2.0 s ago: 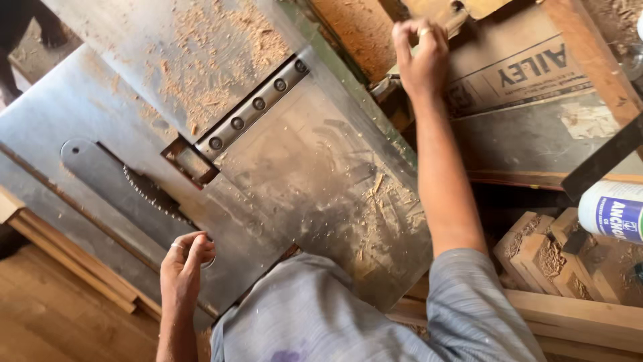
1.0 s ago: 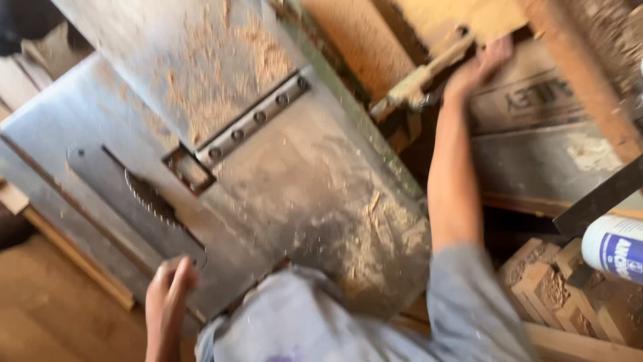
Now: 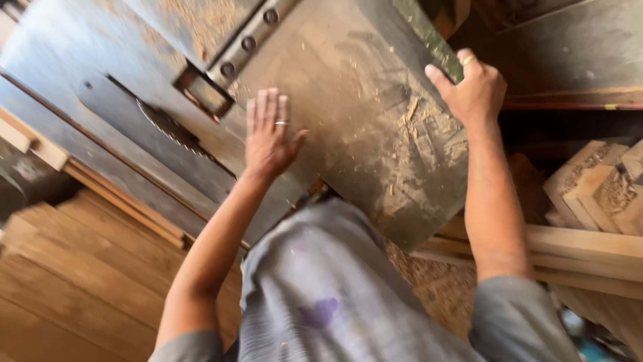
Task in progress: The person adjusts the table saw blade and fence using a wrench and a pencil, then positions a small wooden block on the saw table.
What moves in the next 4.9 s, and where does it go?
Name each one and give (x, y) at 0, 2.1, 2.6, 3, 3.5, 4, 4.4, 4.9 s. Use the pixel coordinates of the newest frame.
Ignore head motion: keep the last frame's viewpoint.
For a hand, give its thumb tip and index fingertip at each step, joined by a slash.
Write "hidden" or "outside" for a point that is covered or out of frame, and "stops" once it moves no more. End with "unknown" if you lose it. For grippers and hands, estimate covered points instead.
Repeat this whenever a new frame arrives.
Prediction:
green metal saw fence with guide rod: (420, 25) (397, 40) (372, 42) (342, 69) (307, 132) (259, 149) (275, 152) (303, 159)
right hand: (429, 70)/(457, 57) (413, 96)/(443, 80) (401, 102)/(430, 81) (382, 125)/(410, 103) (361, 189)/(391, 169) (349, 216)/(379, 199) (346, 210)/(375, 195) (338, 198)/(368, 182)

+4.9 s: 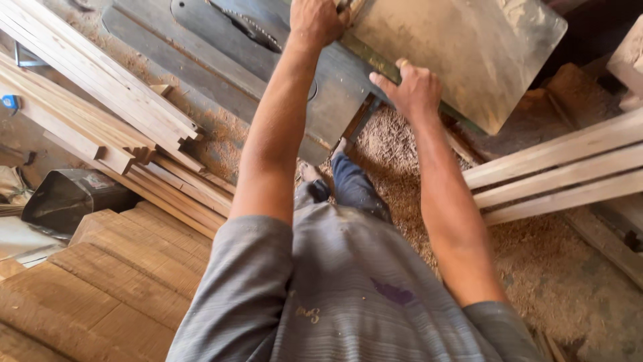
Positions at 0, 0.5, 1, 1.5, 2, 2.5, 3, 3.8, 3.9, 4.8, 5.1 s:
green metal saw fence with guide rod: (337, 32) (300, 12) (296, 13) (299, 16) (307, 33) (299, 25) (297, 19) (308, 32) (296, 36) (320, 29) (325, 24)
right hand: (371, 79)/(398, 71) (372, 86)/(398, 75) (394, 77)/(401, 74) (386, 101)/(393, 78) (385, 111)/(393, 80) (386, 108)/(395, 75) (385, 108)/(394, 75) (382, 107)/(386, 82) (380, 108)/(385, 78) (400, 88)/(394, 79) (433, 49)/(426, 38)

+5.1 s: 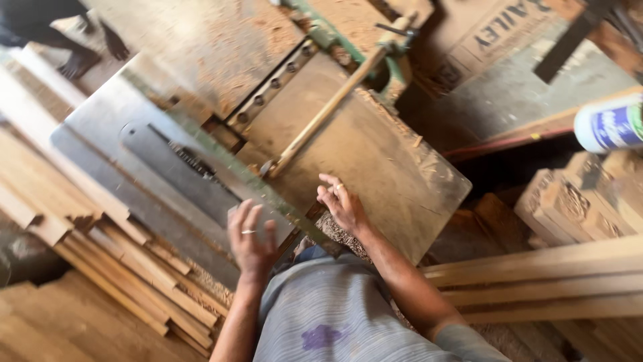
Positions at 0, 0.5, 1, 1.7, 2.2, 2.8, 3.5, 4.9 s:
green metal saw fence with guide rod: (223, 161) (216, 156) (221, 163) (221, 169) (220, 168) (208, 177) (226, 178) (250, 177)
dark metal fence locking lever: (394, 29) (394, 29) (393, 35) (393, 44) (393, 51) (383, 72) stops
left hand: (270, 219)/(260, 207) (342, 206)/(333, 209) (344, 208)/(333, 215) (338, 205)/(327, 214) (338, 204)/(326, 215) (331, 215)/(326, 212) (312, 221)/(303, 222) (311, 205)/(302, 205)
right hand: (323, 187)/(323, 175) (413, 75)/(388, 74) (430, 44)/(411, 22) (388, 27)/(395, 35) (385, 48)/(382, 47) (341, 229)/(336, 219) (306, 234)/(326, 225) (296, 223)/(312, 225)

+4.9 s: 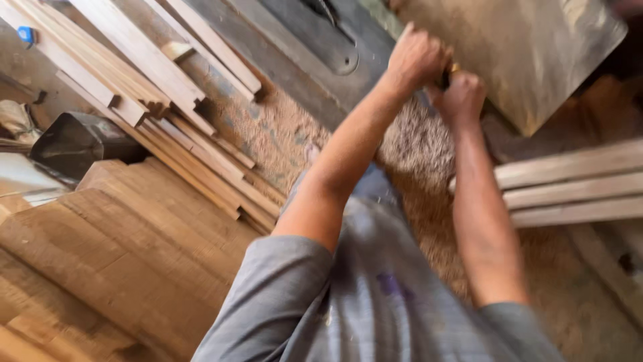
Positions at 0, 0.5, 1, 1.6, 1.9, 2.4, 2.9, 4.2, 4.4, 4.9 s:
green metal saw fence with guide rod: (380, 15) (371, 8) (387, 0) (384, 6) (384, 6) (384, 6) (383, 7) outside outside outside
left hand: (448, 55)/(432, 57) (455, 62)/(436, 73) (360, 127)/(344, 110) (344, 116)/(322, 105) (343, 112)/(322, 102) (342, 112)/(321, 102) (338, 113)/(317, 102) (433, 106)/(425, 90) (425, 115)/(423, 101) (406, 139)/(406, 105)
right hand: (422, 79)/(440, 84) (429, 87)/(447, 84) (442, 87)/(450, 70) (475, 65)/(462, 44) outside (484, 14)/(449, 3) (460, 56)/(433, 39) (445, 90)/(444, 70) (448, 93)/(449, 73) (466, 98)/(475, 72)

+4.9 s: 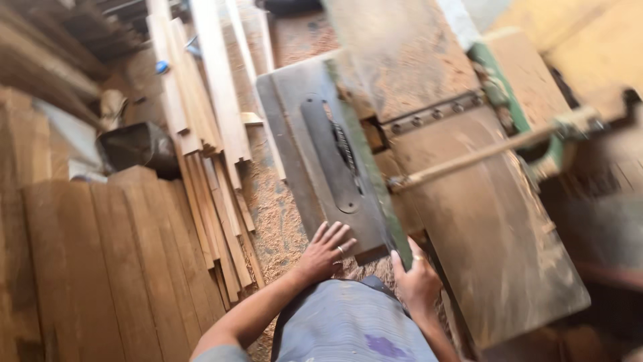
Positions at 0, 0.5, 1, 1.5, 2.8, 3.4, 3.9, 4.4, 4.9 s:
green metal saw fence with guide rod: (370, 161) (359, 157) (357, 157) (354, 157) (358, 158) (365, 162) stops
left hand: (345, 265)/(355, 237) (351, 277)/(365, 248) (349, 276)/(369, 261) (346, 280)/(368, 265) (345, 280)/(370, 263) stops
right hand: (393, 253)/(408, 237) (395, 257)/(411, 244) (393, 260)/(408, 248) (392, 260)/(408, 249) (398, 261)/(409, 247) (405, 262)/(417, 249) stops

